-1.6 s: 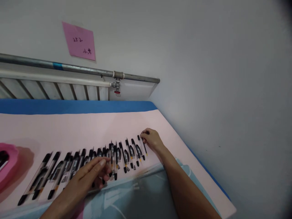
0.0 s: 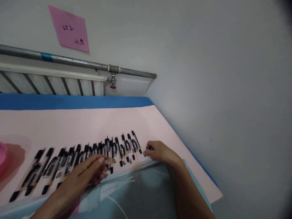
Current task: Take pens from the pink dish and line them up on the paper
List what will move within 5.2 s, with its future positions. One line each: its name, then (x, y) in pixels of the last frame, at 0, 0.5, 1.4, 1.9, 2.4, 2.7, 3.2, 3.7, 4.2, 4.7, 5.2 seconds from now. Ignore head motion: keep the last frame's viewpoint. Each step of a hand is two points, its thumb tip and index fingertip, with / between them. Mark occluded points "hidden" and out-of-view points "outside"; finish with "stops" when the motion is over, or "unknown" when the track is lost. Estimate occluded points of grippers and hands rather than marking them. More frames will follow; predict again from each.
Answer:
black gel pen with clear barrel: hidden hidden hidden hidden hidden hidden outside (123, 133) (129, 144) (130, 147) (117, 146)
left hand: (105, 157)/(110, 159) (106, 158)/(110, 160) (61, 144)/(66, 147) outside outside unknown
right hand: (147, 150)/(147, 151) (145, 142)/(140, 140) (143, 137)/(141, 138) unknown

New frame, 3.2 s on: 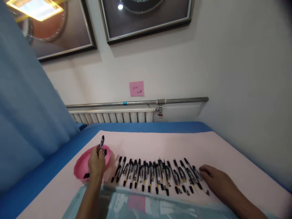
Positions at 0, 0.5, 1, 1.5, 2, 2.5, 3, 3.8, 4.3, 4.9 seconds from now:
black gel pen with clear barrel: (100, 148) (178, 153) (184, 168) (186, 172) (172, 166) (169, 168) (167, 169) (168, 169) (169, 170) (171, 169)
left hand: (103, 150)/(103, 146) (175, 155)/(173, 152) (185, 170)/(183, 163) (191, 176)/(188, 171) (176, 166)/(175, 167) (173, 167)/(173, 169) (171, 166)/(172, 174) (173, 167)/(172, 175) (173, 167)/(173, 176) (176, 171)/(173, 181)
right hand: (201, 169)/(199, 171) (186, 148)/(180, 151) (186, 154)/(181, 160) (195, 152)/(188, 156) (177, 157)/(179, 162) (169, 161)/(171, 165) (169, 159)/(170, 162) (170, 160)/(170, 161) (170, 160)/(171, 163) (177, 154)/(177, 157)

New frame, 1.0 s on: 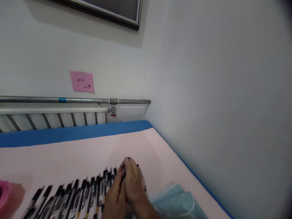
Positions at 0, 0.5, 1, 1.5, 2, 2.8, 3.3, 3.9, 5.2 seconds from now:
black gel pen with clear barrel: (125, 175) (127, 180) (112, 178) (108, 181) (104, 183) (105, 184) (106, 184) (109, 182) (101, 193)
left hand: (125, 177)/(126, 167) (129, 182)/(129, 175) (115, 178)/(116, 176) (112, 180)/(114, 180) (110, 180)/(112, 187) (111, 180)/(111, 189) (112, 181)/(112, 190) (114, 184)/(111, 197) (113, 181)/(108, 189)
right hand: (128, 158)/(122, 166) (136, 152)/(130, 159) (118, 164)/(120, 169) (109, 173)/(111, 176) (109, 171)/(111, 173) (109, 172)/(110, 173) (109, 172)/(112, 174) (118, 161)/(118, 165) (119, 162)/(120, 166)

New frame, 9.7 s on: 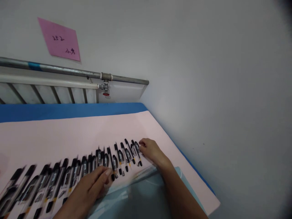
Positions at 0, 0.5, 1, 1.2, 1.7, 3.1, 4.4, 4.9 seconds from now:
black gel pen with clear barrel: hidden hidden hidden hidden hidden outside (103, 158) (93, 166)
left hand: (113, 168)/(113, 182) (111, 169)/(113, 177) (112, 169)/(113, 176) (112, 169)/(112, 177) (110, 168)/(111, 174) outside (105, 151)/(109, 151) (100, 157)/(102, 155)
right hand: (142, 146)/(138, 144) (144, 147)/(139, 147) (143, 148)/(139, 148) (143, 148)/(138, 148) (145, 145)/(140, 145) outside/(117, 214) (106, 140)/(104, 149) (111, 140)/(112, 142)

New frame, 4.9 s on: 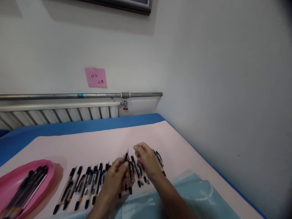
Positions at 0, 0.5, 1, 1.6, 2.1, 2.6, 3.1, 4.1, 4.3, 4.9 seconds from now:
black gel pen with clear barrel: (124, 168) (125, 169) (125, 169) (126, 169) (125, 170) (126, 170) (127, 170) (126, 175) (126, 174) (122, 174)
left hand: (129, 161)/(129, 161) (128, 163)/(129, 166) (129, 160)/(130, 169) (128, 162)/(130, 171) (128, 160)/(128, 170) (128, 161)/(129, 171) (129, 162)/(130, 171) (131, 165)/(126, 173) (131, 165)/(126, 175) (130, 165)/(130, 176)
right hand: (136, 146)/(137, 149) (128, 153)/(129, 157) (128, 152)/(130, 154) (128, 152)/(127, 154) (127, 152)/(128, 155) (127, 153)/(130, 155) (131, 149)/(133, 150) (131, 149)/(132, 151) (139, 144)/(140, 147) (123, 162)/(128, 161)

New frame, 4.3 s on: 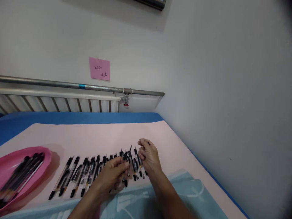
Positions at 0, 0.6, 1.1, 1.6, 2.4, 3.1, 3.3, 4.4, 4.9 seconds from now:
black gel pen with clear barrel: (124, 167) (120, 167) (160, 152) (161, 151) (157, 152) stops
left hand: (131, 159)/(125, 168) (129, 159)/(128, 170) (130, 159)/(131, 162) (133, 160)/(133, 165) (131, 161)/(132, 166) (132, 164)/(132, 170) (132, 165)/(132, 168) (132, 169)/(131, 168) (131, 169)/(130, 169)
right hand: (139, 140)/(140, 143) (123, 155)/(127, 155) (161, 140)/(164, 142) (162, 140)/(164, 141) (165, 148)/(163, 149) (161, 148)/(159, 149) (163, 151)/(161, 151) (166, 153)/(163, 153) (166, 161)/(165, 157)

